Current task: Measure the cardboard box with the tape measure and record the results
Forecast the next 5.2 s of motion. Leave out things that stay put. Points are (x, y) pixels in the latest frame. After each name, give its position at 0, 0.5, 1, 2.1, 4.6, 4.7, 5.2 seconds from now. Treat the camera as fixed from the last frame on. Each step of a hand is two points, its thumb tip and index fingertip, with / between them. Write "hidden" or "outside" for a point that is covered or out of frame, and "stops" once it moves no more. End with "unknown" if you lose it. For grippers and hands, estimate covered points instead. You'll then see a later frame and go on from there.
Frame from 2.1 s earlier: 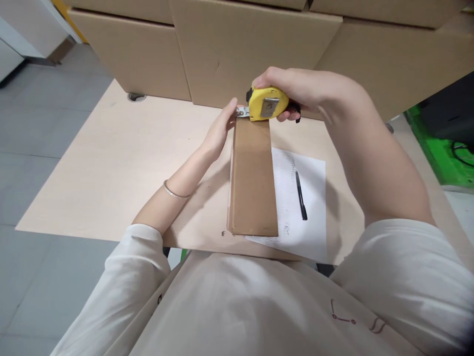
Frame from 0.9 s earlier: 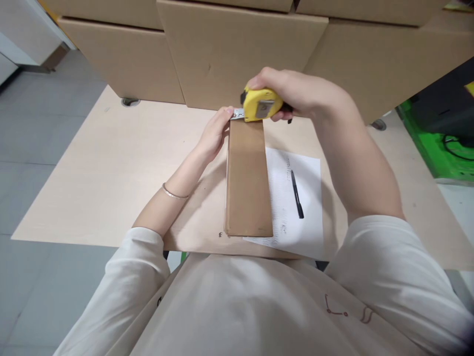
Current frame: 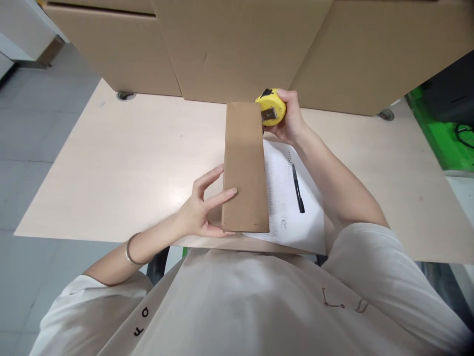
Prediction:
small brown cardboard box: (245, 168) (251, 164) (244, 176) hidden (247, 172) (238, 155) (246, 162)
yellow tape measure: (271, 108) (269, 83) (232, 119) (225, 129) (268, 114) (286, 100) (336, 162)
left hand: (231, 240)/(230, 193) (226, 232)/(208, 173) (229, 228)/(213, 183) unknown
right hand: (268, 79)/(267, 105) (251, 70)/(270, 92) (222, 124)/(232, 121) (209, 117)/(225, 135) (260, 97)/(264, 109) (276, 81)/(273, 101) (340, 143)/(319, 154)

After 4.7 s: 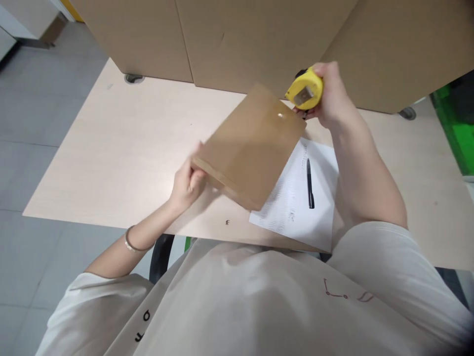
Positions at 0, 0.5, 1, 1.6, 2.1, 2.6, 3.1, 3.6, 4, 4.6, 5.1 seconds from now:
small brown cardboard box: (250, 146) (257, 154) (255, 168) (257, 170) (256, 173) (257, 169) (255, 169) (253, 170) (254, 170) (255, 173) (258, 166)
yellow tape measure: (305, 90) (357, 158) (257, 128) (250, 120) (220, 132) (326, 142) (332, 151) (331, 144) (239, 139) (239, 148) (249, 150)
left hand: (201, 173)/(200, 142) (207, 105)/(227, 128) (225, 141)/(220, 121) (218, 154)/(211, 112) (218, 153)/(220, 120) (218, 152)/(223, 126) (215, 152)/(219, 125) (213, 153)/(215, 122) (213, 153)/(206, 111) (214, 164)/(218, 121) (233, 193)/(244, 178)
right hand: (297, 68)/(290, 91) (365, 138)/(338, 149) (242, 106)/(254, 127) (226, 95)/(244, 119) (192, 115)/(223, 131) (317, 127)/(321, 139) (323, 134)/(320, 149) (309, 128)/(324, 142) (227, 138)/(240, 138) (229, 162)/(227, 141) (312, 167)/(317, 176)

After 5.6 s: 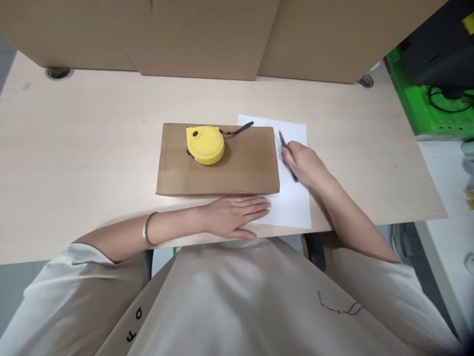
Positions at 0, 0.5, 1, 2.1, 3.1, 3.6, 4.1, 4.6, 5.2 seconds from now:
black pen: (288, 156) (317, 139) (311, 139) (293, 143) (286, 145) (291, 145) stops
right hand: (280, 149)/(282, 154) (295, 147)/(300, 144) (270, 160)/(288, 159) (264, 164)/(283, 167) stops

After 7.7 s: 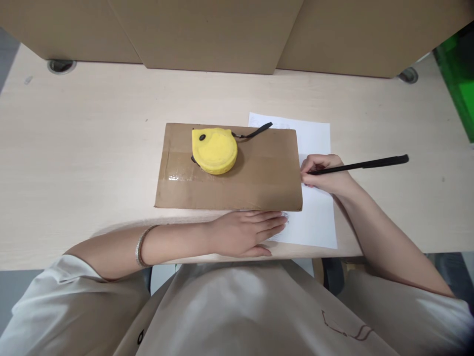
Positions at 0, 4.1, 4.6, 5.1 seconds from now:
small brown cardboard box: (230, 168) (228, 172) (212, 164) (196, 156)
yellow tape measure: (215, 150) (285, 57) (286, 5) outside
black pen: (355, 165) (307, 164) stops
left hand: (273, 256)/(283, 225) (205, 85)/(221, 55) unknown
right hand: (283, 176)/(306, 178) (265, 22)/(262, 63) outside/(255, 29) outside

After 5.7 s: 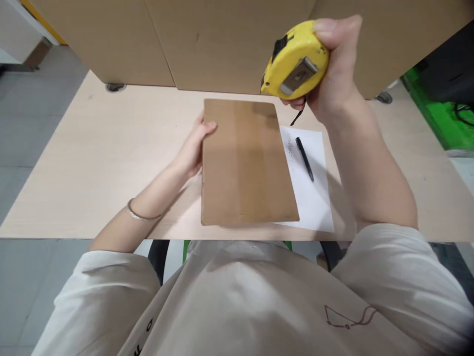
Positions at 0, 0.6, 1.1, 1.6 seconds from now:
small brown cardboard box: (246, 161) (247, 168) (248, 172) (249, 171)
yellow tape measure: (296, 62) (219, 111) (250, 114) (297, 117)
right hand: (303, 29)/(290, 56) (199, 95)/(217, 115) (238, 104)/(249, 118) (292, 107)/(287, 123)

